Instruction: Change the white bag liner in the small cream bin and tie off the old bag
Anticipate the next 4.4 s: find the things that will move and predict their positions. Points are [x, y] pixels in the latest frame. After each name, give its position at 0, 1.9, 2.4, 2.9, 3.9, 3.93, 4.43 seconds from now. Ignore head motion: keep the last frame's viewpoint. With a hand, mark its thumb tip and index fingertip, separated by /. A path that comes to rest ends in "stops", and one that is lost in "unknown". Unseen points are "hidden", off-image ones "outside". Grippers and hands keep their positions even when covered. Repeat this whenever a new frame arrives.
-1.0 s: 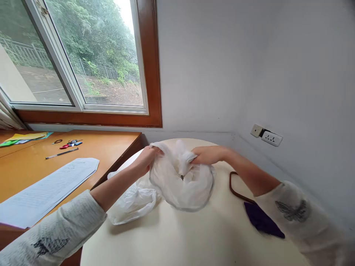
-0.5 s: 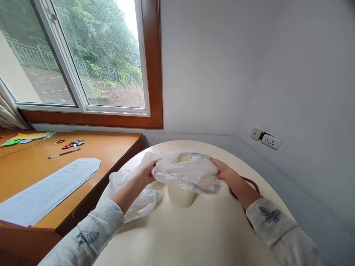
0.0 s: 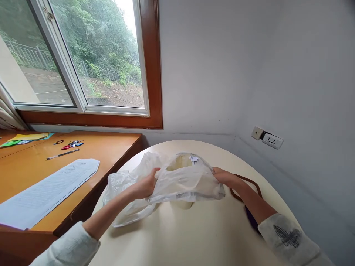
white plastic bin liner: [187, 182] [185, 199] [189, 206] [194, 212] [194, 213] [194, 213] [198, 214]
small cream bin: [184, 186] [184, 186] [184, 186] [195, 205] [194, 207] [194, 207] [197, 206]
left hand: [157, 186]/[160, 166] [169, 162]/[179, 161] [170, 171]/[174, 159] [172, 174]/[179, 169] [184, 185]/[186, 172] [184, 189]/[187, 177] [195, 208]/[187, 203]
right hand: [208, 175]/[205, 167] [199, 159]/[186, 163] [221, 165]/[213, 158] [210, 178]/[199, 174] [210, 174]/[208, 165] [210, 176]/[208, 167] [212, 179]/[205, 164]

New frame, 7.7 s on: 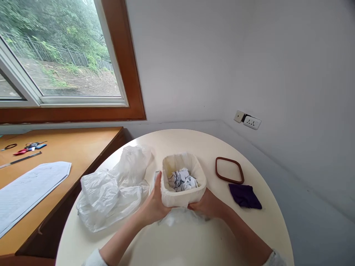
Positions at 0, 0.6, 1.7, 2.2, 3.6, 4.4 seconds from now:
white plastic bin liner: [182, 197] [183, 210] [183, 210] [183, 210] [179, 187] [167, 155]
small cream bin: [183, 191] [183, 197] [183, 197] [183, 197] [176, 175] [165, 147]
brown bin rim ring: [229, 171] [229, 169] [181, 175] [184, 175] [176, 155] [163, 134]
purple cloth: [245, 196] [245, 196] [245, 196] [245, 196] [245, 196] [188, 196]
left hand: [176, 207]/[157, 171] [147, 219]/[159, 211] [163, 209]/[172, 194] [174, 192]/[166, 163] [172, 169]/[178, 166] [161, 141]/[163, 144]
right hand: [188, 212]/[192, 170] [228, 178]/[226, 178] [190, 198]/[179, 193] [199, 169]/[193, 155] [230, 181]/[231, 165] [182, 213]/[183, 191]

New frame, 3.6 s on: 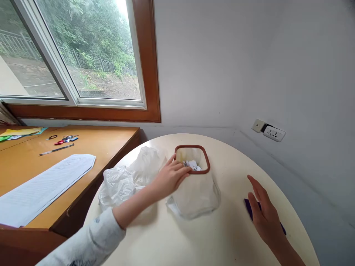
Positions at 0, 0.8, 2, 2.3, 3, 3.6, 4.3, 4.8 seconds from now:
white plastic bin liner: [194, 192] [181, 158] [179, 157] [179, 157] [179, 157] [179, 157] [179, 157] [177, 161]
small cream bin: [191, 180] [180, 150] [179, 151] [179, 151] [179, 151] [179, 151] [179, 151] [178, 154]
brown bin rim ring: [192, 160] [179, 137] [178, 137] [178, 137] [178, 137] [178, 137] [178, 137] [178, 140]
purple cloth: [261, 214] [203, 203] [174, 192] stops
left hand: [188, 173]/[193, 171] [177, 144]/[178, 147] [170, 259]/[183, 226] [169, 259]/[182, 226] [177, 176]/[180, 178] [172, 177]/[175, 178] [176, 181]/[181, 178] [174, 182]/[178, 174]
right hand: [250, 194]/[250, 178] [193, 219]/[195, 197] [213, 261]/[202, 228] [211, 261]/[201, 228] [186, 180]/[181, 176] [174, 197]/[171, 196] [182, 160]/[177, 150] [179, 152]/[178, 149]

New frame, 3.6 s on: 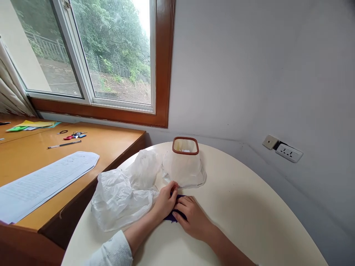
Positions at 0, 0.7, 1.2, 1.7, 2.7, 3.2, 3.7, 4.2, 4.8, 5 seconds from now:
white plastic bin liner: [185, 168] [185, 168] [182, 171] [192, 180] [197, 200] [198, 197] [200, 196] [200, 197] stops
small cream bin: [185, 160] [185, 160] [184, 164] [193, 170] [195, 189] [197, 187] [201, 188] stops
brown bin rim ring: [185, 146] [185, 146] [186, 149] [195, 156] [195, 172] [198, 166] [258, 144] [249, 186] [248, 191] [248, 191]
left hand: [176, 189]/[179, 191] [179, 194]/[185, 192] [177, 194]/[182, 186] [180, 195]/[180, 185] [189, 214]/[173, 172] [190, 207]/[179, 173] [190, 202]/[185, 176] [190, 200]/[185, 176] [184, 189]/[186, 181] [181, 187]/[184, 183]
right hand: [176, 213]/[173, 212] [188, 171]/[185, 160] [186, 162]/[185, 159] [200, 167]/[199, 170] [205, 189]/[207, 191] [206, 180]/[212, 185] [245, 162]/[246, 162] [240, 191]/[240, 190] [230, 194]/[225, 192] [218, 204]/[213, 196]

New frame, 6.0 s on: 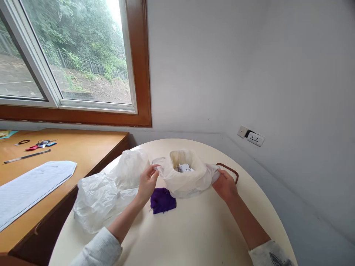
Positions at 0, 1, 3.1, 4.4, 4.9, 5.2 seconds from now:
white plastic bin liner: [186, 180] [193, 163] [192, 192] [170, 202] [178, 213] [178, 231]
left hand: [160, 170]/[162, 167] [157, 142]/[161, 142] [194, 174]/[192, 156] unknown
right hand: [218, 169]/[211, 165] [232, 144]/[222, 140] [178, 129]/[180, 133] [176, 179]/[176, 174] [183, 176]/[177, 177] [179, 178]/[179, 183]

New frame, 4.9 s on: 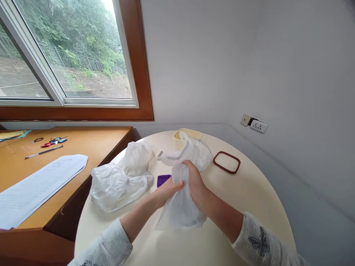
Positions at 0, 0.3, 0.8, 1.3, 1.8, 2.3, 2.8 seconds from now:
white plastic bin liner: [181, 192] [182, 207] [187, 220] [188, 213] [183, 208] [172, 206] [166, 229]
left hand: [184, 182]/[190, 171] [186, 189]/[197, 190] [198, 226]/[204, 227] [187, 199]/[190, 202] [180, 176]/[184, 176] [179, 175]/[176, 180] [192, 197]/[195, 199]
right hand: [184, 161]/[179, 162] [181, 163]/[181, 168] [204, 156]/[205, 156] [219, 167]/[213, 169] [194, 203]/[190, 190] [194, 194]/[193, 180] [199, 176]/[198, 180]

